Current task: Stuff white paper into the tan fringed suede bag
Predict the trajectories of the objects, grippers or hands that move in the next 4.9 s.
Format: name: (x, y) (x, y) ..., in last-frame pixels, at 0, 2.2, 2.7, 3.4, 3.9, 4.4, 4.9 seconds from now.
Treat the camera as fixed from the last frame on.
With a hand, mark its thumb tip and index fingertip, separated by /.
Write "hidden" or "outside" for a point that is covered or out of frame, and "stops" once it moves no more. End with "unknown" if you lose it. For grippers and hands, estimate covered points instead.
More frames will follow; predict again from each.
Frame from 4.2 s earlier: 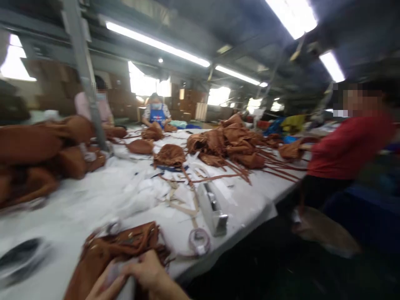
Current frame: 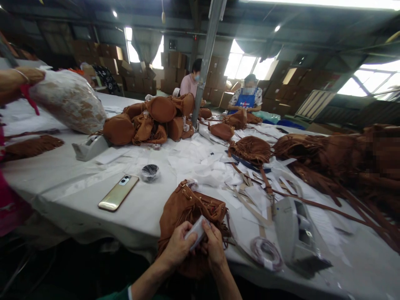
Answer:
left hand: (201, 231)/(195, 234) (200, 239)/(196, 241) (199, 238)/(199, 240) (200, 240)/(200, 241) (198, 234)/(197, 236) (200, 232)/(198, 235) (197, 233)/(204, 238)
right hand: (204, 219)/(202, 230) outside (230, 261)/(228, 264) (200, 230)/(206, 244) (202, 233)/(206, 247) (207, 233)/(210, 234) (206, 233)/(210, 228)

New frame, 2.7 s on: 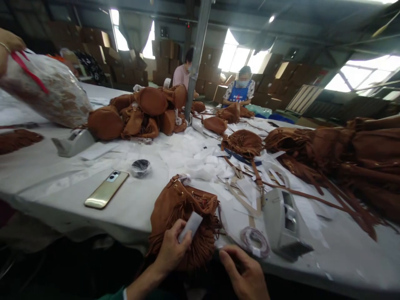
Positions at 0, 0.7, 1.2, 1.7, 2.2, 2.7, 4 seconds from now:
coiled strap in clear wrap: (255, 242) (255, 242) (255, 242) (255, 242) (255, 242) (255, 242) (256, 230)
left hand: (191, 230)/(190, 232) (192, 233)/(191, 233) (189, 227)/(188, 229) (190, 225)/(189, 228) (188, 226)/(194, 230) (189, 227)/(190, 233) (198, 211)/(203, 203)
right hand: (220, 251)/(218, 254) (192, 222)/(197, 236) (193, 226)/(198, 239) (198, 226)/(201, 227) (197, 226)/(201, 220) (195, 225)/(200, 219) (266, 231)/(274, 223)

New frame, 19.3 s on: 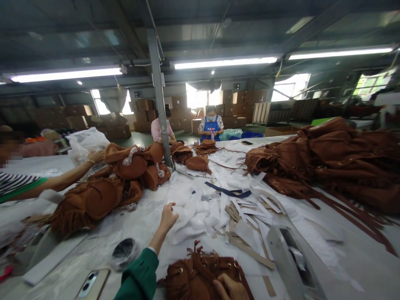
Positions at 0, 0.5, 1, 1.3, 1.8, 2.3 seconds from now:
white tissue paper sheet: (181, 218) (184, 217) (178, 234) (191, 268) outside (205, 287)
left hand: (176, 213)/(175, 204) (180, 215)/(183, 217) (177, 226)/(176, 231) (186, 265)/(187, 264) outside/(202, 297) outside

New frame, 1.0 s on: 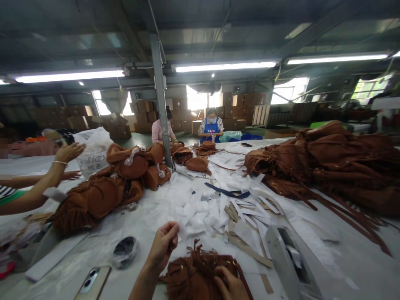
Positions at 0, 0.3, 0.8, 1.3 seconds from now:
white tissue paper sheet: (179, 232) (191, 264) (206, 296) (205, 282)
left hand: (178, 224)/(177, 229) (187, 261)/(188, 260) (200, 293)/(202, 291) outside

